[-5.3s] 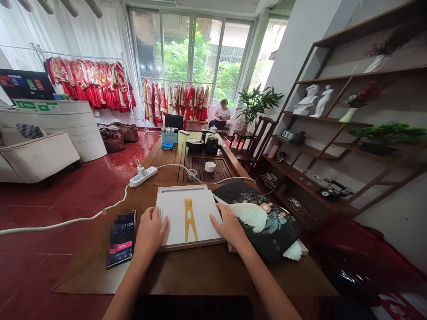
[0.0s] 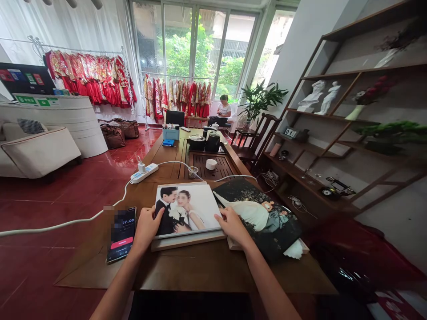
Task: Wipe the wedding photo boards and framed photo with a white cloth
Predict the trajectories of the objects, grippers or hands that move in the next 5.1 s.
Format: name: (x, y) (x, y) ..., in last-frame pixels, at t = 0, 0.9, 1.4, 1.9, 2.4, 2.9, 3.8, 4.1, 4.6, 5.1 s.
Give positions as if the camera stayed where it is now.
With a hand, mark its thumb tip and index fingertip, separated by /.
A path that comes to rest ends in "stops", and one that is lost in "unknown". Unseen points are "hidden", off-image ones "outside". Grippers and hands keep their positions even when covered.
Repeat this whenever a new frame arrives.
dark wedding photo board: (258, 215) (258, 215) (258, 215) (262, 214) (262, 215) (261, 214) (278, 208) (284, 197) (211, 230) (197, 213)
left hand: (163, 208)/(162, 214) (164, 211)/(159, 210) (165, 210)/(155, 205) (223, 185)/(222, 182) (233, 188)/(231, 184) unknown
right hand: (216, 215)/(217, 221) (216, 216)/(215, 220) (224, 216)/(222, 209) (292, 237)/(300, 239) (289, 241)/(300, 237) (289, 241)/(299, 237) (305, 243)/(320, 237) (329, 244)/(346, 229) (274, 231)/(267, 210) (235, 205)/(230, 196)

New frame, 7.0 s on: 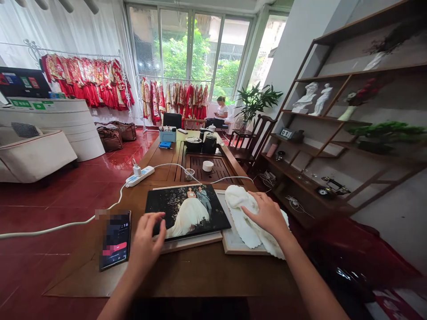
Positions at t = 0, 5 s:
light wooden framed wedding photo: (243, 237) (183, 211)
left hand: (166, 226)/(166, 217) (149, 243)/(150, 243)

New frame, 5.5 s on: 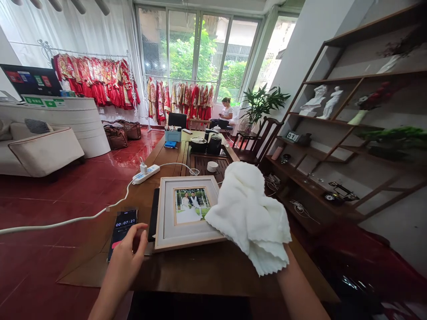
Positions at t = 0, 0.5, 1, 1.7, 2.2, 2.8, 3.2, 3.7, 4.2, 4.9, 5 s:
white cloth: (250, 213) (260, 200) (214, 204) (209, 211) (210, 201) (209, 207) (208, 208) (216, 206) (225, 221) (223, 217) (225, 221)
left hand: (150, 232)/(149, 229) (186, 235)/(179, 213) (187, 236)/(182, 216) (191, 244)/(182, 224) (190, 244)/(182, 231) stops
right hand: (256, 198)/(252, 204) (266, 194)/(267, 185) (202, 202)/(201, 183) (198, 224)/(189, 212) (201, 203)/(194, 191) (188, 212)/(184, 197) (188, 222)/(182, 207) (202, 201)/(199, 189) (211, 227)/(205, 214) (206, 218)/(202, 205) (208, 228)/(205, 214)

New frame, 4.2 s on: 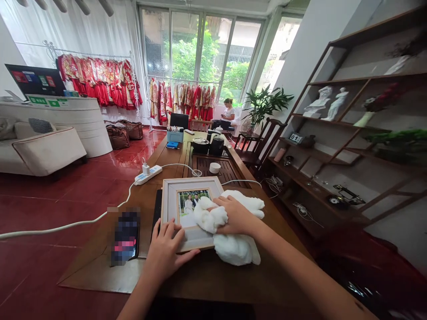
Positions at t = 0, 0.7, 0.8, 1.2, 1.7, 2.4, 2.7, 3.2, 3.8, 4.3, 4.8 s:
white cloth: (230, 225) (228, 221) (230, 225) (225, 215) (225, 220) (216, 213) (214, 218) (221, 214) (220, 219) (220, 219) (212, 205)
left hand: (196, 249)/(186, 236) (196, 250)/(187, 236) (196, 250)/(187, 236) (196, 251)/(187, 237) (197, 250)/(188, 236) (196, 250)/(188, 236) (197, 249)/(187, 238) (196, 250)/(188, 236) (189, 240)/(186, 233) (180, 219)/(181, 209) (180, 221)/(181, 209)
right hand: (216, 231)/(209, 218) (210, 222)/(206, 208) (213, 232)/(209, 217) (208, 209)/(205, 196) (209, 228)/(206, 214) (197, 213)/(196, 199) (195, 245)/(191, 216) (206, 206)/(202, 191) (206, 227)/(196, 210) (205, 226)/(196, 209) (196, 200)/(192, 185)

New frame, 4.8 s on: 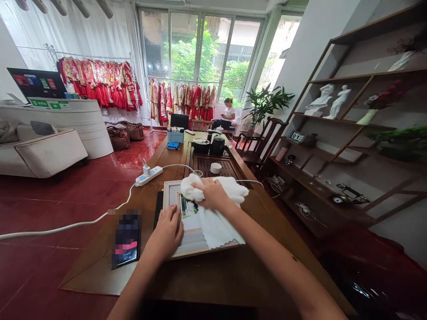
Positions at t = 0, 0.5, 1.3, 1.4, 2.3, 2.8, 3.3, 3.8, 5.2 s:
white cloth: (213, 206) (204, 204) (227, 229) (232, 245) (227, 241) (233, 246) (221, 212) (227, 236) (222, 224)
right hand: (197, 201)/(193, 187) (185, 199)/(180, 187) (219, 216)/(213, 206) (224, 228)/(218, 217) (212, 247)/(206, 227) (226, 234)/(219, 219) (211, 194)/(209, 184) (223, 231)/(215, 215) (213, 209)/(208, 196)

